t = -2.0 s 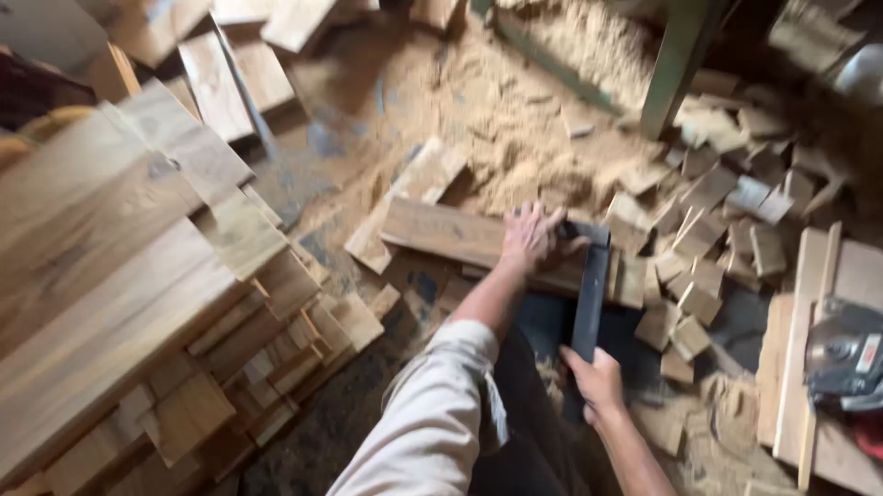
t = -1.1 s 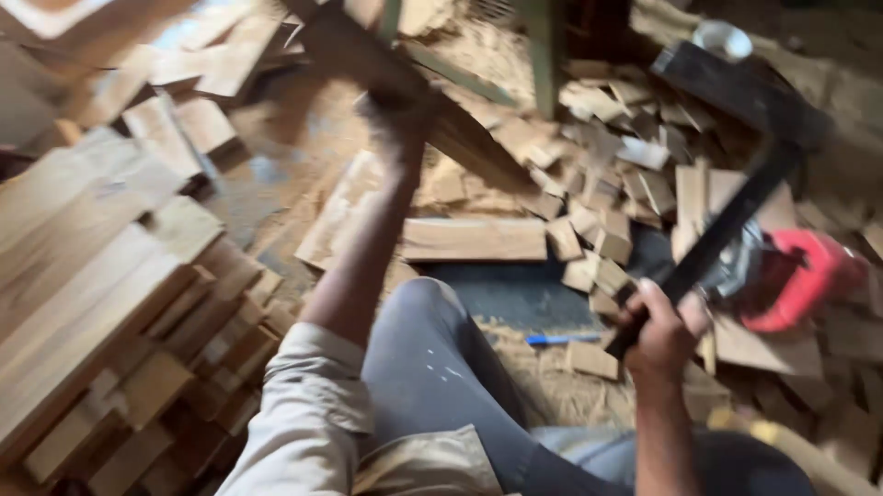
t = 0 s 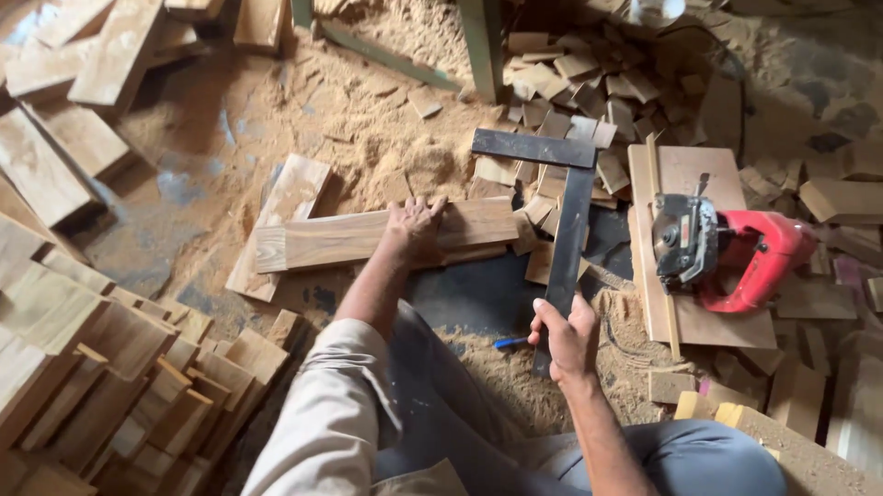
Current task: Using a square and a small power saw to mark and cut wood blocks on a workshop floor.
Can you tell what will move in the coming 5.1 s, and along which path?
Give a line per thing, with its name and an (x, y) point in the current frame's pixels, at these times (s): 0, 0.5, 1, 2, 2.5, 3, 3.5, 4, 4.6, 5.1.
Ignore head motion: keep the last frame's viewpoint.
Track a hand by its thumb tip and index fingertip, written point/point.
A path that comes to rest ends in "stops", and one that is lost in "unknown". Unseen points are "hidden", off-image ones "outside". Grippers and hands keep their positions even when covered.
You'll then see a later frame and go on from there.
black metal try square: (573, 225) (523, 233) (469, 238) (459, 259) (455, 258) stops
red circular saw with wooden base: (712, 248) (712, 248) (712, 248) (710, 239) (557, 262) (520, 265) (519, 258) (519, 254) (517, 243) (509, 227)
long dark-grained plank: (386, 234) (383, 238) (381, 232) (371, 233) (368, 233) (355, 232) stops
left hand: (444, 268)/(442, 197) (447, 269)/(441, 198) (441, 201)/(418, 179) (435, 204)/(415, 186) (435, 205)/(413, 186) stops
right hand: (538, 301)/(544, 300) (505, 295)/(511, 301) (462, 301)/(473, 306) (743, 228)/(750, 223) (583, 265)/(590, 256) (534, 273)/(537, 276) (533, 267)/(533, 274) (533, 264)/(533, 271) (531, 249)/(531, 254) (526, 230)/(527, 231)

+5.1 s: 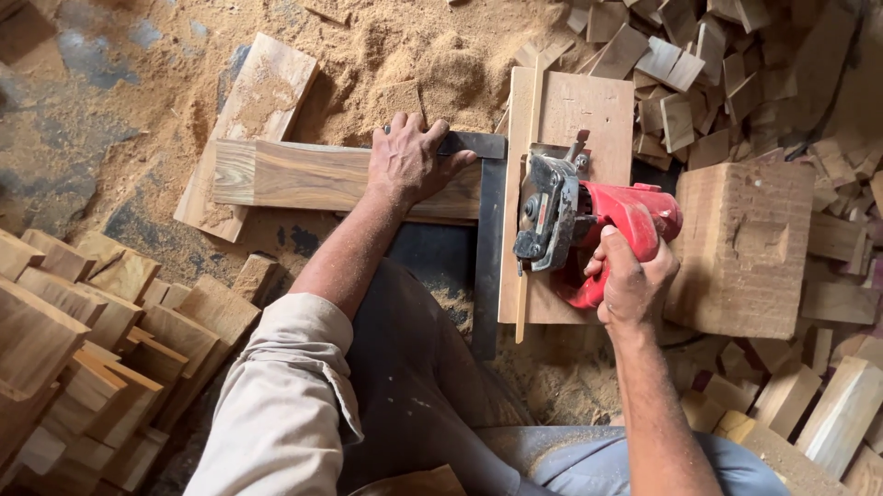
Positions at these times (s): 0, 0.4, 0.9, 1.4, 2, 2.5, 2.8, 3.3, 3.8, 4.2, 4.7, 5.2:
black metal try square: (490, 227) (488, 227) (488, 225) (488, 222) (499, 222) (493, 225) (491, 228) (495, 229) (592, 200) (676, 188) (548, 208) (507, 220)
red circular saw with wooden base: (581, 214) (582, 201) (583, 179) (624, 163) (775, 263) (772, 237) stops
long dark-grained plank: (363, 179) (360, 175) (358, 175) (363, 174) (395, 176) (387, 183) (381, 186) (383, 185) (404, 181) (393, 179) (415, 165) (409, 174)
left hand: (474, 159)/(443, 130) (473, 157)/(441, 129) (472, 154)/(440, 127) (471, 151)/(441, 119) (485, 155)/(456, 119) (477, 153)/(446, 127) (473, 157)/(442, 131) (478, 157)/(444, 136) (458, 228)/(462, 144) (431, 212)/(447, 153) (462, 160)/(440, 95) (496, 153)/(471, 110)
right hand: (611, 228)/(609, 227) (612, 213)/(609, 211) (614, 186)/(613, 181) (672, 162)/(674, 147) (837, 270)/(850, 253) (668, 234)/(696, 208) (539, 238)/(567, 201) (522, 255)/(541, 242) (548, 267)/(557, 266) (603, 258)/(608, 258) (525, 273)/(535, 276) (571, 240)/(581, 234)

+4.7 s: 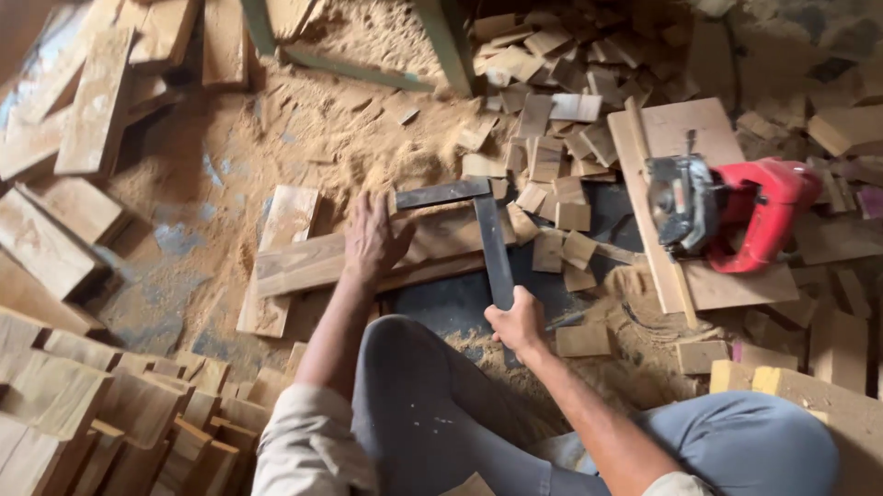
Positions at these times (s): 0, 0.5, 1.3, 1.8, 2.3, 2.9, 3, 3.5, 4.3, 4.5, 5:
black metal try square: (493, 248) (464, 268) (449, 279) (451, 285) stops
red circular saw with wooden base: (713, 209) (713, 209) (653, 236) (515, 287) (507, 282) (505, 280) (505, 279) (504, 276) (505, 277) (503, 276) (501, 271)
long dark-grained plank: (384, 248) (379, 255) (357, 269) (350, 277) stops
left hand: (418, 234)/(388, 194) (434, 220)/(411, 197) (420, 220)/(395, 219) (420, 226)/(396, 222) stops
right hand: (492, 306)/(503, 307) (528, 270)/(536, 262) (679, 221)/(692, 209) (540, 297)/(545, 289) (531, 295)/(533, 297) (531, 293)/(532, 296) (530, 292)/(531, 295) (529, 288)/(530, 291) (532, 291)/(532, 295) (529, 288)/(530, 291) (527, 282)/(527, 285)

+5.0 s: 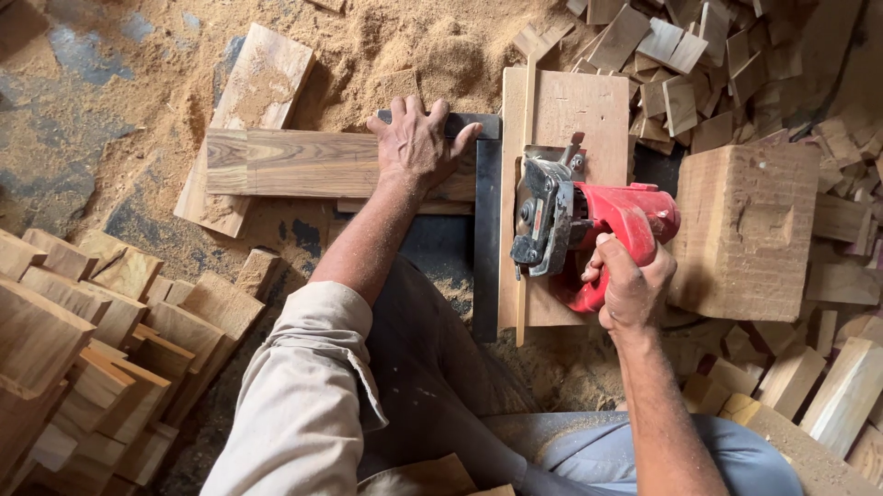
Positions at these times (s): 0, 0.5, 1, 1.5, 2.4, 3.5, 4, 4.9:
black metal try square: (487, 208) (485, 210) (485, 210) (486, 207) (481, 202) (511, 201) (500, 204) (511, 194)
red circular saw with wooden base: (579, 215) (568, 206) (561, 191) (558, 174) (555, 111) (840, 223) (799, 254) (799, 254)
long dark-grained plank: (362, 164) (351, 164) (344, 165) (341, 163) (341, 160) (402, 167) stops
left hand: (475, 127)/(436, 111) (474, 129)/(436, 114) (472, 130)/(435, 115) (470, 127)/(433, 114) (465, 118)/(428, 107) (491, 117)/(450, 109) (471, 104)/(440, 102) (468, 139)/(448, 100)
right hand: (605, 237)/(602, 239) (604, 224)/(603, 220) (605, 207)/(603, 202) (605, 186)/(603, 179) (610, 104)/(613, 90) outside (572, 204)/(588, 180) (505, 285)/(515, 283)

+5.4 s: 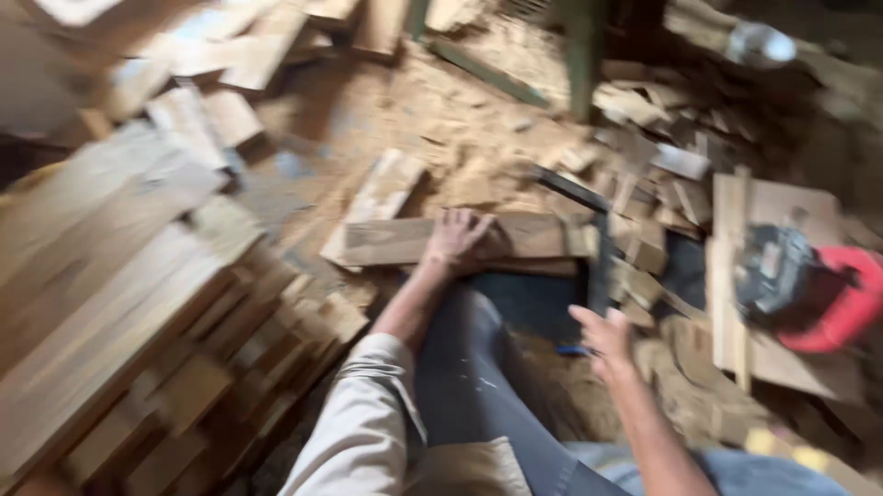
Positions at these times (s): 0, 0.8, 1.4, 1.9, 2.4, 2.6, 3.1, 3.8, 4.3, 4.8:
black metal try square: (600, 255) (609, 216) (604, 233) (600, 252) (585, 256) (588, 253) (590, 250) (590, 250) (592, 255) (603, 247)
long dark-grained plank: (466, 238) (250, 143) (15, 291) (4, 318) (2, 340) (2, 340) (2, 340) (2, 340) hidden hidden
short pale plank: (375, 207) (375, 207) (375, 207) (375, 207) (375, 207) (375, 207) (373, 192) (377, 168) (506, 227) (500, 233)
left hand: (477, 261)/(493, 211) (276, 55)/(250, 58) (48, 246)/outside (28, 262)/outside (319, 205)/(272, 181) (425, 223)/(399, 200) (385, 238)/(348, 202) (391, 200)/(372, 197) (460, 241)/(483, 202) (484, 259)/(498, 202)
right hand: (575, 308)/(592, 317) (583, 264)/(592, 275) (593, 275)/(607, 283) (576, 300)/(594, 314) (560, 310)/(578, 315) (560, 311)/(589, 306) (525, 332)/(534, 291) (521, 334)/(531, 295) (580, 288)/(612, 286) (586, 280)/(590, 287)

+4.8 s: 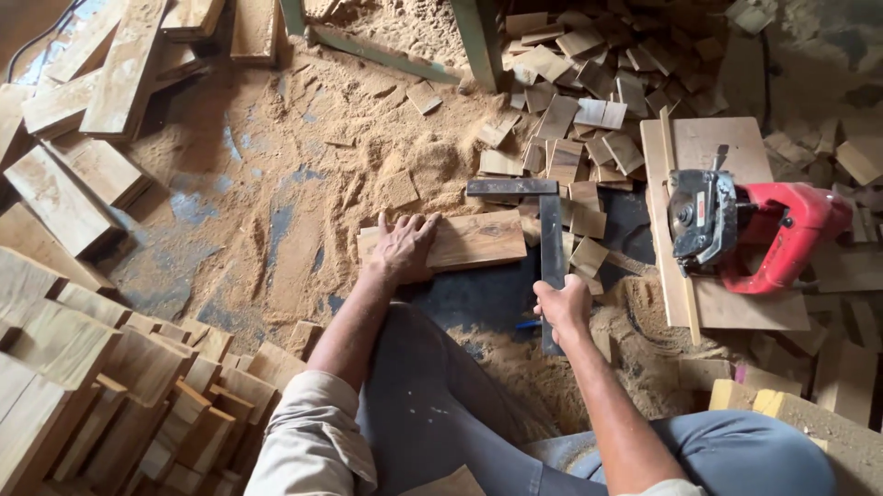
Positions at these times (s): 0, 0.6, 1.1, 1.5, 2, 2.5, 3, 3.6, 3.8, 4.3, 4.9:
black metal try square: (552, 245) (495, 245) (484, 262) (484, 256) stops
red circular saw with wooden base: (731, 225) (731, 225) (731, 225) (742, 218) (580, 249) (546, 260) (542, 256) (542, 252) (543, 250) (542, 252) (540, 240)
left hand: (429, 275)/(435, 209) (462, 205)/(446, 179) (460, 207)/(437, 191) stops
right hand: (539, 284)/(545, 290) (489, 298)/(504, 298) (786, 221)/(825, 216) (785, 211)/(792, 203) (613, 252)/(617, 241) (562, 269)/(564, 270) (558, 267)/(560, 269) (560, 264)/(562, 266) (560, 263)/(561, 266) (561, 267)/(561, 271) (558, 250)/(559, 254)

